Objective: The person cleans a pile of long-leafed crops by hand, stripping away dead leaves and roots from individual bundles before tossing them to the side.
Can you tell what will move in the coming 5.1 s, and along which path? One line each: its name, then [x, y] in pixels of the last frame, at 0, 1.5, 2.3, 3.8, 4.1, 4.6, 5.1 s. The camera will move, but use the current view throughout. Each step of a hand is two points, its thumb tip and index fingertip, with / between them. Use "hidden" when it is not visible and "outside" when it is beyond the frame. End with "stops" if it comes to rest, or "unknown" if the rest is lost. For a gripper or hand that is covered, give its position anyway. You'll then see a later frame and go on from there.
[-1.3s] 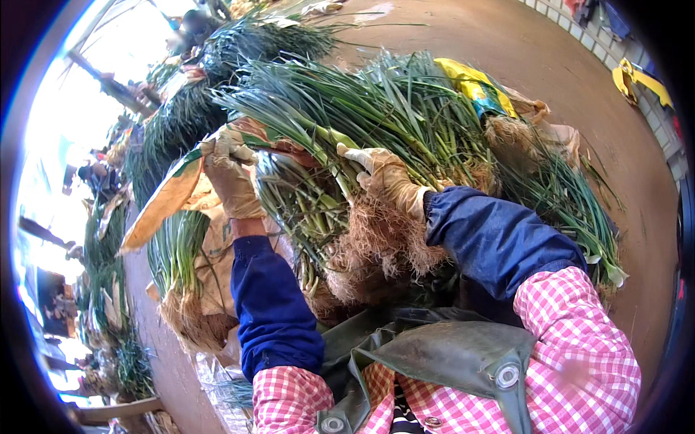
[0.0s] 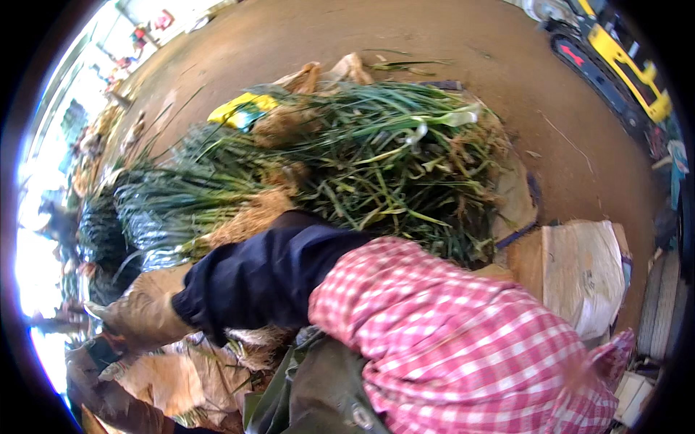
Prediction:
tan woven sack: [163, 380] [203, 374] stops
bunch of green garlic stalks: hidden hidden hidden [222, 298] [216, 314] [227, 318] [235, 330]
left hand: [81, 338]/[81, 328] [243, 310]/[251, 304] [228, 308]/[233, 298] [268, 306]/[257, 313] [252, 316]/[252, 312] [251, 327]/[257, 317] [253, 344]/[259, 328]
right hand: [147, 357]/[111, 317] [498, 137]/[489, 135] [186, 253]/[191, 242] [225, 313]/[231, 297] [235, 342]/[238, 339] [213, 295]/[220, 299] [213, 306]/[219, 310]

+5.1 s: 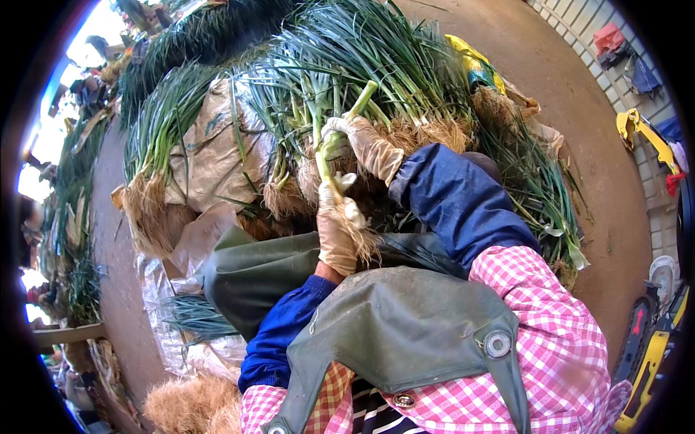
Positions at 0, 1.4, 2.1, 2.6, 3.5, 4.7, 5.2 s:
bunch of green garlic stalks: [321, 157] [317, 158] [329, 139] [322, 152] [324, 144] [315, 139] [327, 149]
long green leaf: [361, 101] [382, 173] hidden hidden hidden hidden hidden
left hand: [324, 185]/[347, 182] [320, 164]/[338, 159] [340, 149]/[358, 143] [328, 159]/[355, 158] [327, 159]/[353, 158] [326, 158]/[348, 156] [343, 169]/[364, 169]
right hand: [329, 121]/[328, 129] [338, 182]/[333, 184] [577, 191]/[580, 181] [355, 208]/[350, 209] [366, 189]/[370, 189] [377, 205]/[376, 204] [352, 196]/[357, 192]

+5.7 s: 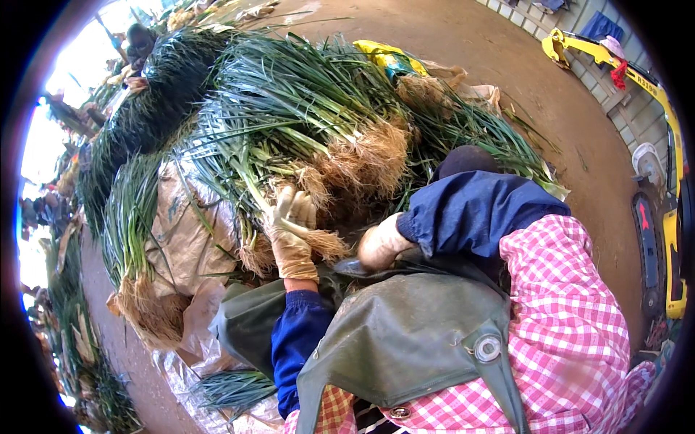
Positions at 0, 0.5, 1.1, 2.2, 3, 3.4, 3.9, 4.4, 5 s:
bunch of green garlic stalks: [258, 197] [261, 195] [275, 205] [274, 202] [271, 201] [281, 195] [277, 194] [291, 194] [298, 194]
left hand: [276, 209]/[290, 197] [291, 203]/[303, 194] [295, 211]/[314, 199] [302, 216]/[317, 210] [304, 222]/[318, 217] [318, 214]/[328, 206] [318, 209]/[324, 202] [315, 207]/[324, 200] [332, 208]/[334, 206]
right hand: [372, 265]/[371, 264] [301, 165]/[311, 163] [274, 170]/[276, 184] [286, 170]/[276, 151] [357, 31]/[353, 33] [443, 118]/[444, 108] [326, 108]/[327, 112] [337, 219]/[335, 205] [293, 150]/[304, 143]

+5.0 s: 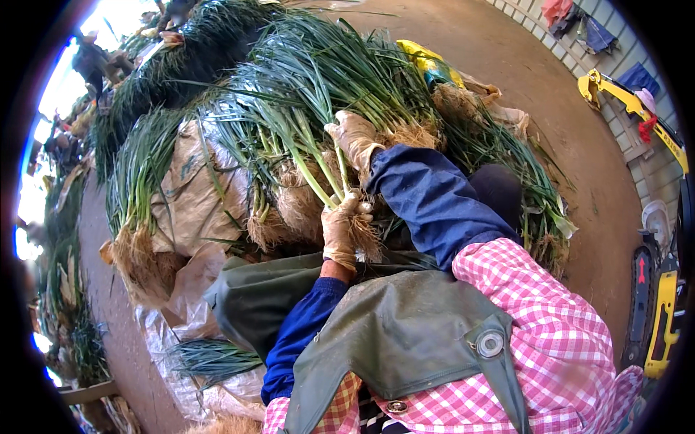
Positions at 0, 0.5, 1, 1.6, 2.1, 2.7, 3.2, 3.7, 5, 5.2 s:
bunch of green garlic stalks: [323, 174] [315, 176] [314, 173] [315, 177] [317, 174] [276, 170] [310, 178] [307, 166] [304, 174] [311, 172]
long green leaf: hidden [350, 160] [413, 170] [369, 211] [335, 224] hidden hidden hidden hidden hidden
left hand: [354, 195]/[356, 193] [339, 195]/[339, 189] [340, 195]/[340, 189] [344, 200]/[342, 193] [339, 198]/[340, 194] [297, 189]/[311, 179] [340, 196]/[351, 195] [330, 199]/[338, 198] [322, 199]/[330, 193] [336, 201]/[341, 192]
right hand: [326, 130]/[338, 125] [341, 182]/[340, 192] [381, 133]/[362, 144] [343, 198]/[346, 191] [350, 229]/[345, 225] [375, 175]/[381, 169] [344, 220]/[344, 217] [322, 151]/[316, 166] [334, 198]/[328, 198] [353, 141]/[341, 144]

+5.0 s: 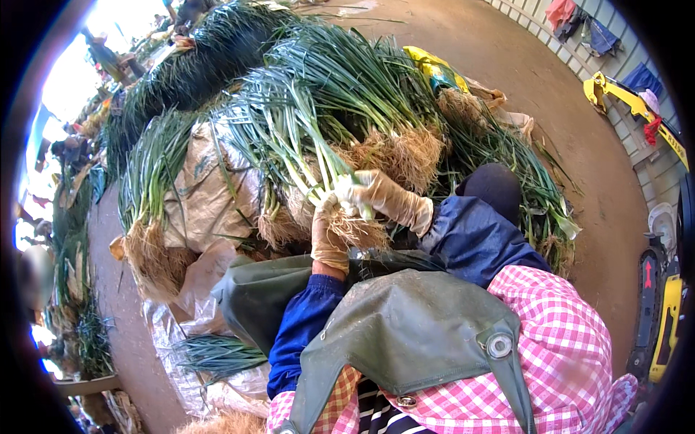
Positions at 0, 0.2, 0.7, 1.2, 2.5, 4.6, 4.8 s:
bunch of green garlic stalks: [315, 171] [321, 170] [326, 176] [320, 174] [315, 165] [300, 180] [321, 180]
left hand: [331, 195]/[340, 190] [345, 197]/[349, 190] [361, 204]/[358, 189] [356, 206]/[357, 197] [330, 195]/[342, 188] [328, 193]/[334, 182] [345, 199]/[351, 191]
right hand: [342, 193]/[337, 194] [362, 141]/[350, 144] [350, 165]/[346, 177] [326, 173]/[321, 176] [548, 156]/[553, 148] [358, 183]/[356, 175] [359, 219]/[359, 213]

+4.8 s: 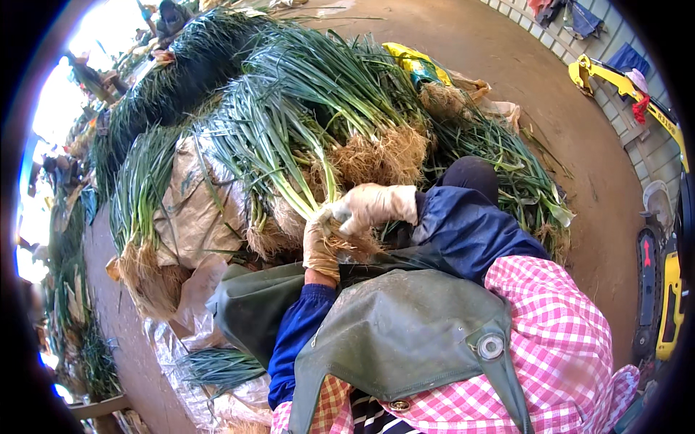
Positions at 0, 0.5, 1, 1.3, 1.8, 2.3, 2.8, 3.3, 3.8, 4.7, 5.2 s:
bunch of green garlic stalks: [304, 190] [304, 182] [313, 177] [304, 191] [295, 191] [305, 187] [293, 188] [266, 187] [295, 191] [310, 187] [305, 189]
long green leaf: hidden hidden hidden hidden hidden [353, 231] [559, 182] hidden hidden hidden hidden
left hand: [330, 206]/[335, 198] [327, 206]/[333, 199] [342, 204]/[350, 197] [337, 205]/[342, 201] [317, 209]/[327, 199] [328, 205]/[339, 199] [319, 196]/[324, 191] [291, 201]/[296, 191] [329, 202]/[333, 186] [335, 198]/[346, 190] [330, 205]/[339, 189]
right hand: [345, 227]/[344, 220] [333, 164]/[326, 175] [317, 134]/[320, 142] [312, 151]/[314, 161] [333, 192]/[331, 203] [344, 226]/[338, 232] [574, 194]/[577, 192] [420, 129]/[423, 122] [353, 154]/[355, 158] [360, 238]/[365, 240] [353, 201]/[345, 205]

